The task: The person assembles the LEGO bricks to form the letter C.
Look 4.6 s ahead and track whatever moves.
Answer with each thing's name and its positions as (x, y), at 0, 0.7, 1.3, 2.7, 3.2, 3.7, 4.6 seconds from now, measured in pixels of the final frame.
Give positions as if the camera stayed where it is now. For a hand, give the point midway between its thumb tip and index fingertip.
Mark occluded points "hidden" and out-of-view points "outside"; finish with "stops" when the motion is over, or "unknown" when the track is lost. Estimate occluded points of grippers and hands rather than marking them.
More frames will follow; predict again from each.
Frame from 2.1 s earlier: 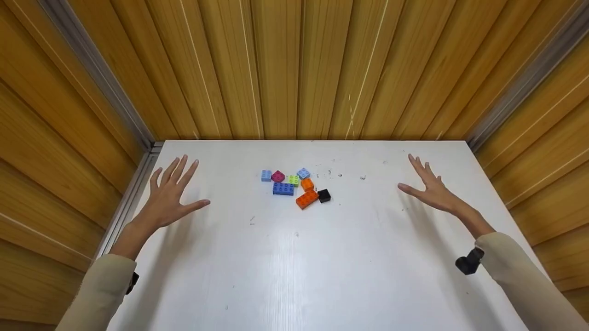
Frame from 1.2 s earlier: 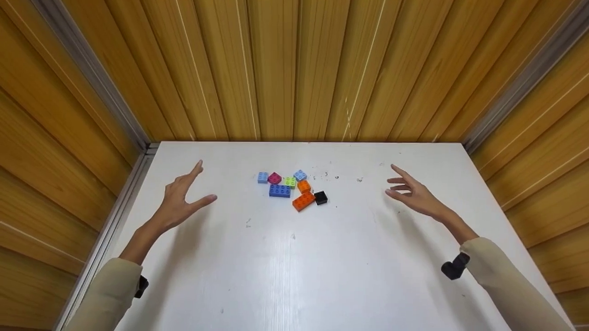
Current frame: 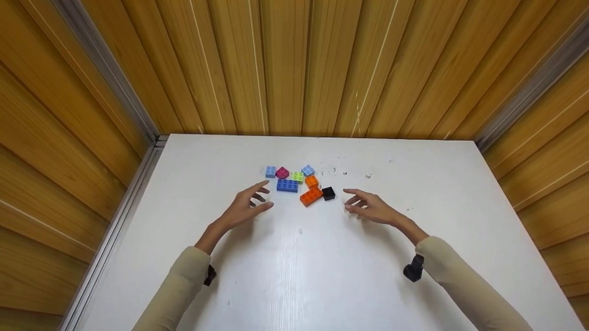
long orange LEGO brick: (311, 197) (311, 197) (309, 198) (311, 223) stops
black square LEGO brick: (329, 193) (329, 193) (329, 193) (329, 193) (329, 193) (328, 196) (332, 215)
left hand: (276, 195) (305, 201) (307, 204) (311, 225) stops
right hand: (351, 202) (325, 199) (324, 204) (335, 217) (337, 196) (333, 199) (337, 220)

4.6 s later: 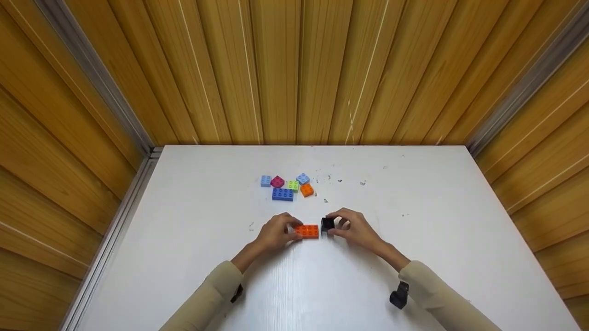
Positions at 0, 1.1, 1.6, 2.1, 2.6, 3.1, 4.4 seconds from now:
black square LEGO brick: (328, 223) (319, 227) (319, 228) (319, 228) (318, 232) (318, 232) (316, 221)
light blue square LEGO brick: (265, 181) (265, 181) (265, 181) (265, 181) (266, 180) (261, 186) (284, 215)
left hand: (307, 234) (306, 234) (304, 230) (269, 185) (270, 183) (267, 188) (288, 218)
right hand: (333, 228) (321, 233) (319, 234) (317, 235) (317, 239) (316, 238) (315, 227)

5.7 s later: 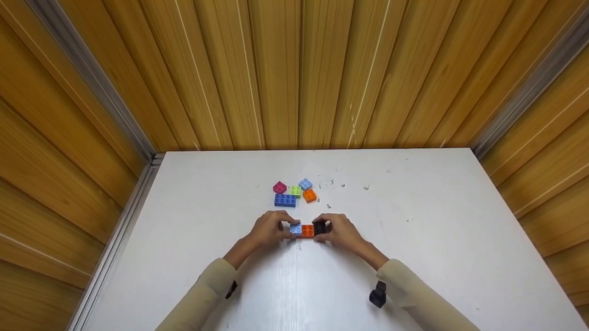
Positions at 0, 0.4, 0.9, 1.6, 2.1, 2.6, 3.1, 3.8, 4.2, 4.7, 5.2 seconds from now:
magenta square LEGO brick: (280, 188) (280, 188) (280, 188) (280, 188) (260, 195) (258, 202) (273, 202) (288, 222) (291, 225) (294, 226) (296, 225)
left hand: (302, 232) (303, 233) (282, 189) (286, 188) (267, 196) (264, 204) (279, 206) (293, 226) (296, 228) stops

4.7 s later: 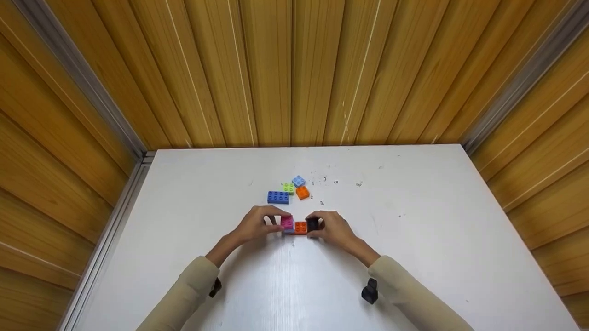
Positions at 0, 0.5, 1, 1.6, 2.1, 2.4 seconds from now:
left hand: (292, 224) (293, 226) (294, 226) (292, 207) (303, 186) (294, 181)

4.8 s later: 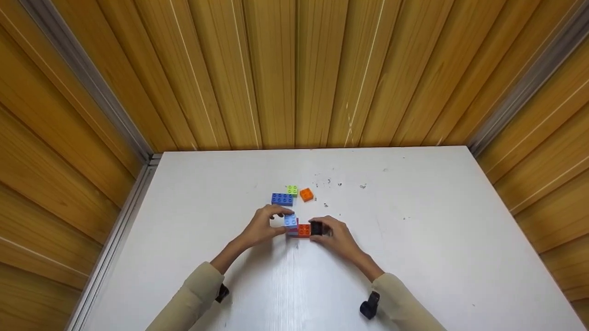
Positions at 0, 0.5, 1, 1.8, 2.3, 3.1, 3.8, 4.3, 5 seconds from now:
left hand: (296, 224) (292, 227) (293, 226) (297, 223) (297, 225) (300, 224) (301, 223) (298, 193) (300, 190)

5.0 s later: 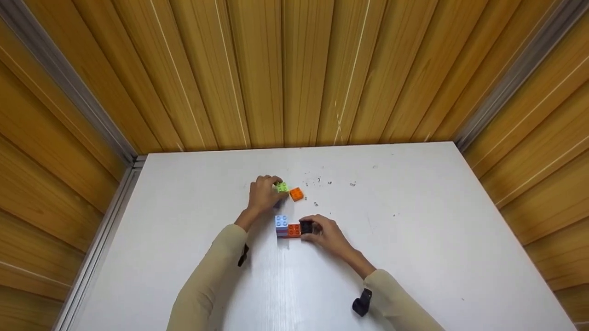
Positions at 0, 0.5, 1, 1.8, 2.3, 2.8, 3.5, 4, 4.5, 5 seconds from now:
lime green square LEGO brick: (282, 188) (275, 187) (277, 202) (280, 217) stops
left hand: (289, 190) (281, 191) (285, 207) (288, 221) stops
right hand: (305, 231) (305, 232) (306, 231) (306, 232) (306, 231) (306, 231) (306, 231) (307, 231) (320, 212) (289, 200)

